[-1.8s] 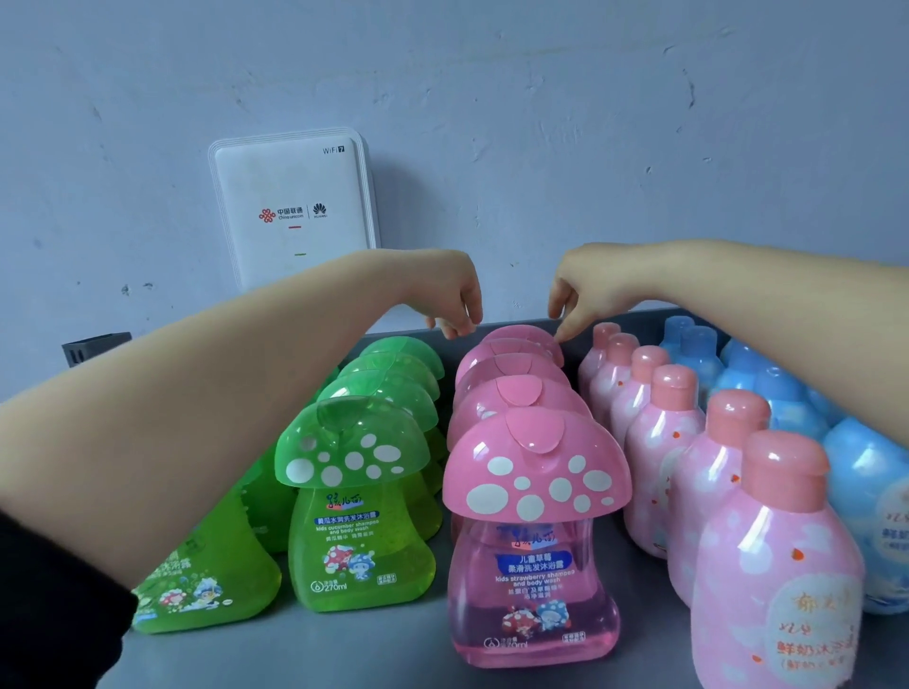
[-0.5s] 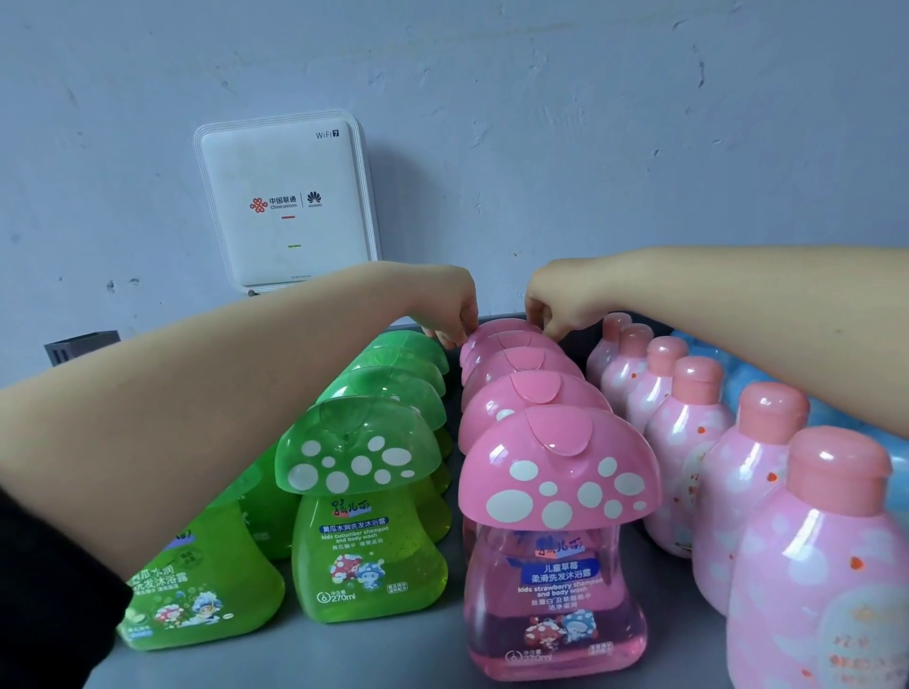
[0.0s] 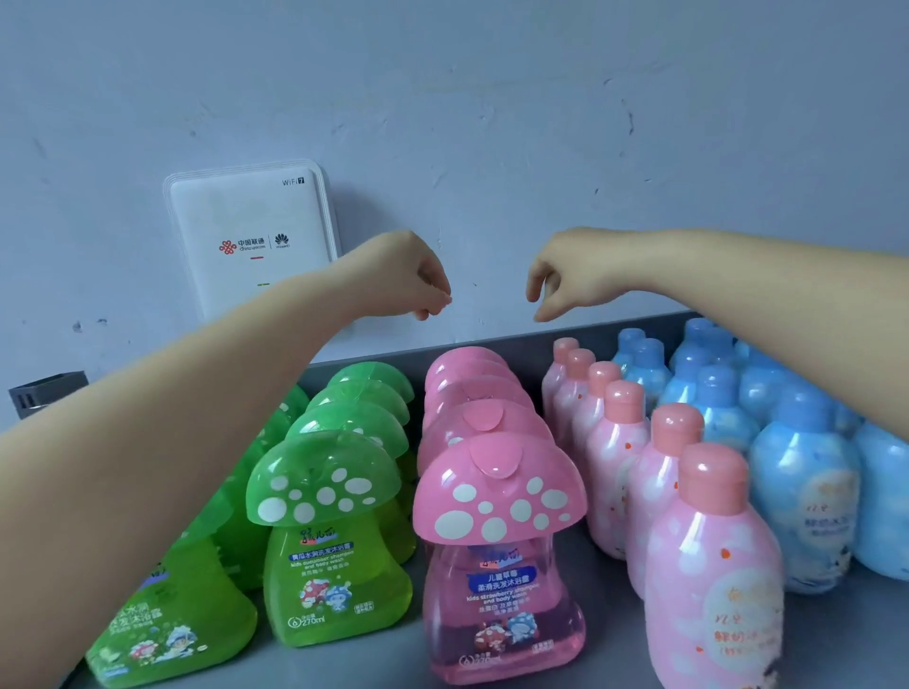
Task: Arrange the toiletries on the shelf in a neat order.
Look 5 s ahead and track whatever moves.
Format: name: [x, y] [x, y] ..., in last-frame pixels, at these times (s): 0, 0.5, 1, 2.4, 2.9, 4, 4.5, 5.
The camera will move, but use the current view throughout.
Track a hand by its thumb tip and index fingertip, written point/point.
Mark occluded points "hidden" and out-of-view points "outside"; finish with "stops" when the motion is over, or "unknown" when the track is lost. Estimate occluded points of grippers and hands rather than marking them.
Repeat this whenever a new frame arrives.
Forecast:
pink body wash bottle: [658, 490] [658, 490] [658, 490] [673, 425] [665, 426] [702, 435] stops
pink body wash bottle: [614, 462] [614, 462] [614, 462] [614, 462] [614, 462] [630, 395] [640, 393] [640, 396]
left hand: [439, 296]/[444, 300] [666, 406]/[653, 379] [722, 545]/[729, 515] [667, 478]/[667, 482] [657, 472]/[623, 474] [599, 439]/[608, 443] [605, 439]/[601, 442] [581, 400]/[585, 396]
right hand: [530, 317]/[528, 300] [759, 381]/[737, 354] [753, 597]/[712, 508] [705, 484]/[692, 459] [686, 479]/[681, 455] [652, 437]/[669, 428] [649, 439]/[677, 425] [658, 404]/[638, 379]

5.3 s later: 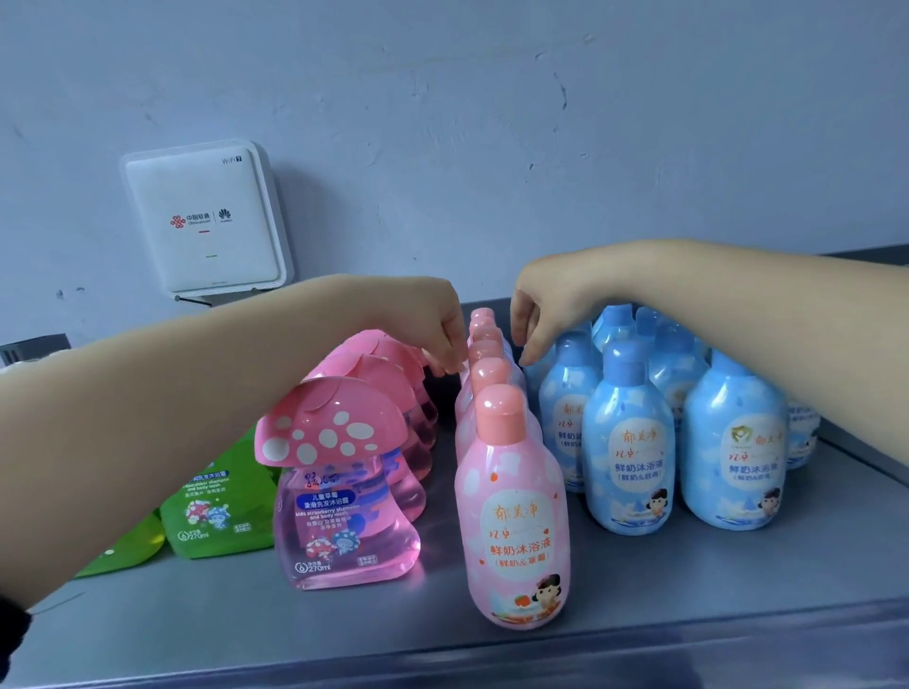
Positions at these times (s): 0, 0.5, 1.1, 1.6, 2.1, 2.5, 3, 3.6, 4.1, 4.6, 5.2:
left hand: [460, 368]/[459, 370] [461, 373]/[457, 372] [467, 376]/[461, 370] [469, 375]/[470, 370] [442, 328]/[451, 318] [458, 361]/[459, 360] [459, 361]/[457, 361] [447, 313]/[449, 309] [458, 343]/[458, 345] [454, 344]/[449, 339] [457, 326]/[454, 331]
right hand: [517, 365]/[519, 350] [509, 384]/[517, 363] [503, 384]/[516, 364] [501, 383]/[514, 364] [510, 344]/[514, 331] [498, 359]/[501, 346] [497, 354]/[505, 352] [502, 324]/[508, 310] [496, 352]/[507, 333] [491, 351]/[500, 336] [492, 338]/[501, 322]

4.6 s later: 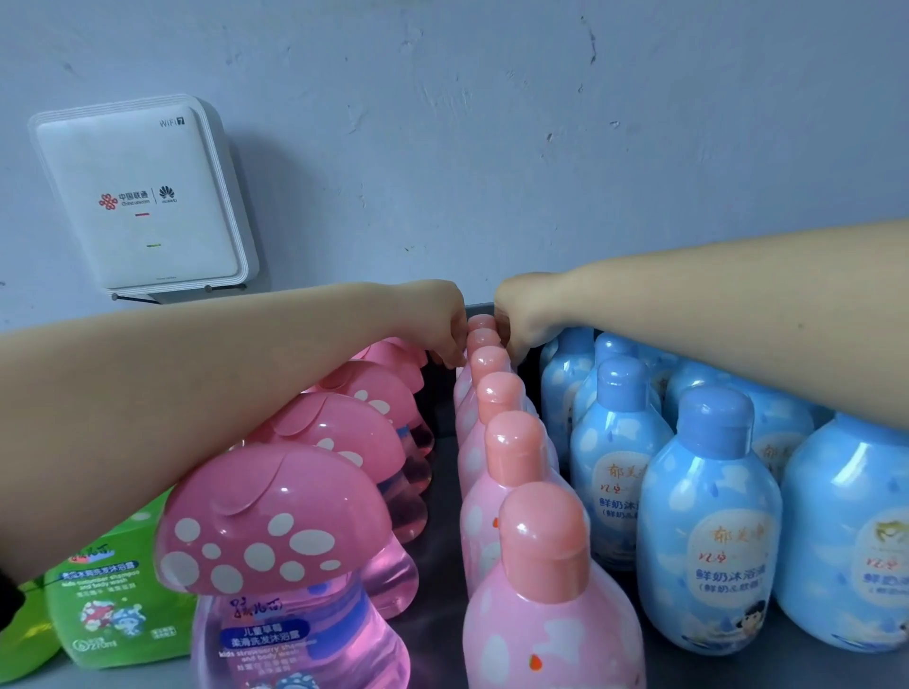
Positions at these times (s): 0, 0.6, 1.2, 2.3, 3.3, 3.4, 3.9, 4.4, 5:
blue body wash bottle: [709, 528] [709, 528] [709, 528] [682, 531] [652, 530] stops
blue body wash bottle: [615, 459] [615, 459] [615, 459] [615, 459] [615, 459] [615, 459] [610, 373] [616, 371] [606, 370]
left hand: [454, 357]/[448, 353] [458, 336]/[454, 342] [608, 266]/[584, 297] [674, 483]/[630, 470] [614, 388]/[611, 360] [601, 372]/[597, 350] [589, 434]/[574, 431] [601, 425]/[587, 428] [583, 358]/[593, 342]
right hand: [500, 367]/[511, 347] [501, 351]/[511, 330] [674, 287]/[684, 279] [708, 509]/[693, 444] [698, 449]/[676, 406] [688, 411]/[673, 383] [646, 455]/[645, 412] [653, 455]/[654, 418] [664, 385]/[657, 355]

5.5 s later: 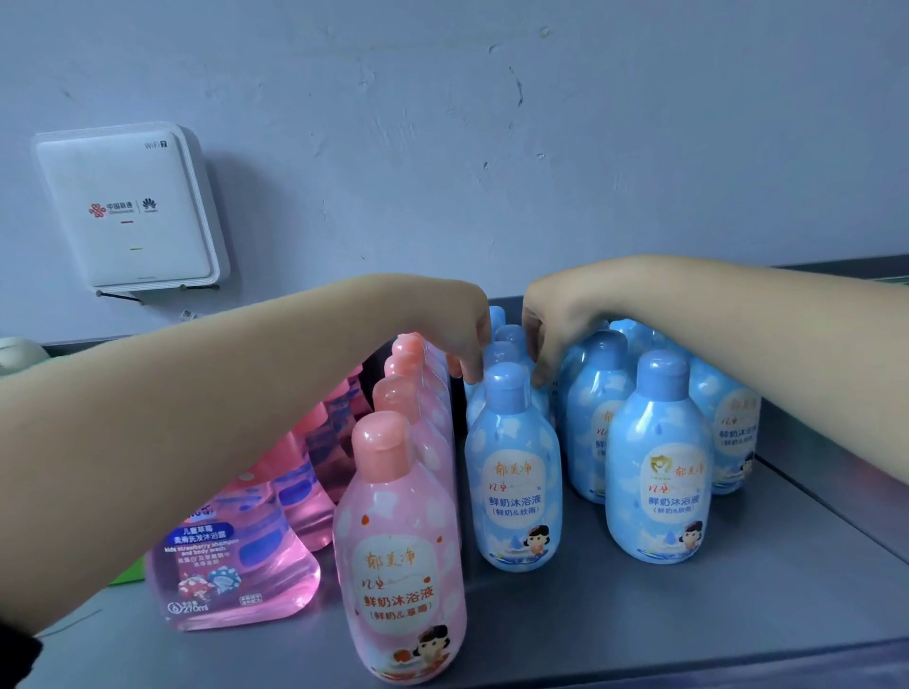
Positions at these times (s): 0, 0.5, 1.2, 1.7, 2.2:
left hand: [475, 370]/[476, 372] [470, 371]/[469, 368] [476, 342]/[483, 317] [478, 329]/[483, 329] [478, 332]/[483, 322]
right hand: [529, 390]/[540, 369] [522, 395]/[534, 368] [503, 367]/[509, 359] [487, 352]/[486, 345] [494, 352]/[492, 343]

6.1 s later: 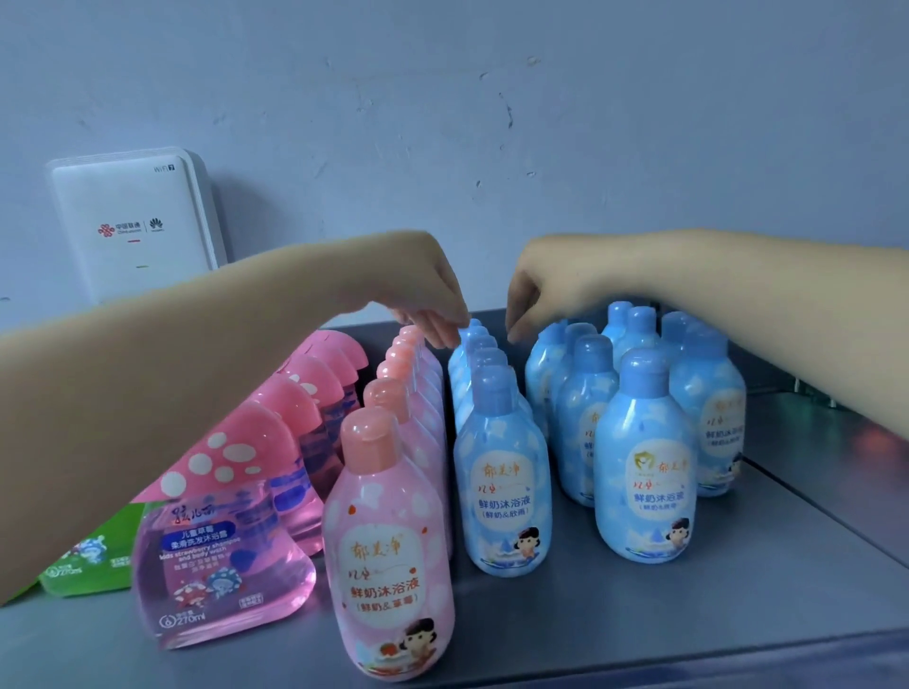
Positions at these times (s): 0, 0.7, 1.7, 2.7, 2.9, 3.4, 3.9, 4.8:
blue body wash bottle with green emblem: [645, 460] [645, 460] [625, 463] stops
blue body wash bottle: [582, 419] [582, 419] [582, 419] [582, 419] [582, 419] [591, 346] [596, 345] [599, 349]
left hand: [464, 326]/[462, 339] [640, 409]/[615, 366] [611, 463]/[592, 426] [547, 337]/[556, 339] [562, 370]/[565, 370] [557, 375]/[549, 375] [566, 377]/[553, 378] [545, 342]/[542, 345]
right hand: [507, 342]/[512, 339] [680, 408]/[672, 360] [647, 459]/[631, 394] [638, 380]/[626, 351] [622, 380]/[613, 356] [612, 388]/[604, 377] [614, 389]/[597, 372] [610, 364]/[603, 338]

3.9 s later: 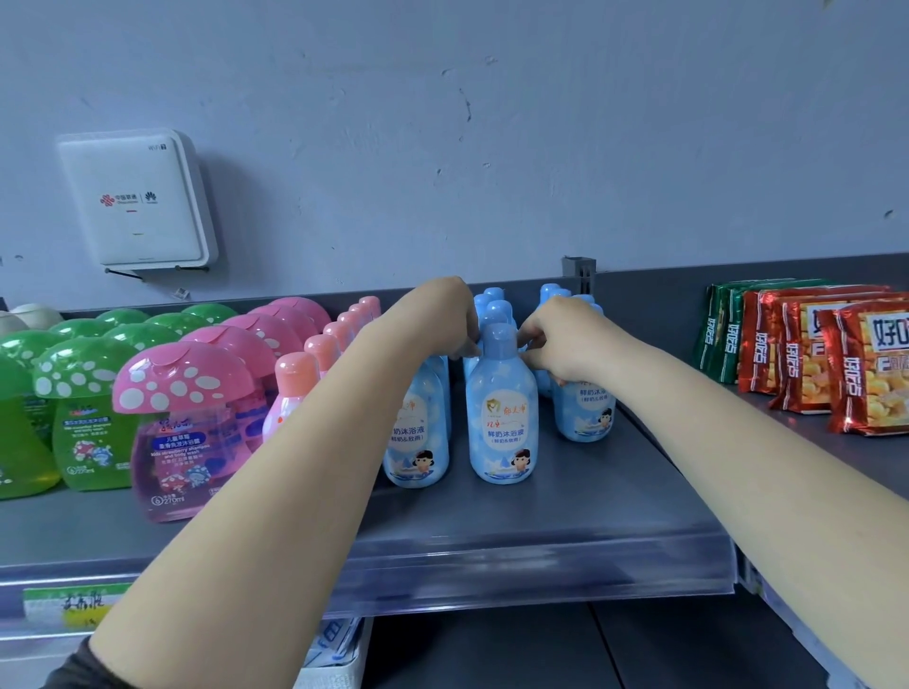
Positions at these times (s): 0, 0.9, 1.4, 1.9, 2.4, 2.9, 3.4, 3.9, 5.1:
left hand: [473, 343]/[468, 344] [468, 315]/[468, 317] [474, 333]/[474, 337] [474, 338]/[470, 340] [473, 320]/[467, 323] [464, 291]/[466, 292] [468, 310]/[474, 317] [463, 310]/[472, 317] unknown
right hand: [513, 354]/[507, 341] [517, 335]/[520, 314] [513, 352]/[522, 340] [507, 342]/[520, 334] [506, 339]/[508, 328] [504, 304]/[506, 292] [507, 328]/[513, 317] [497, 325]/[507, 320] unknown

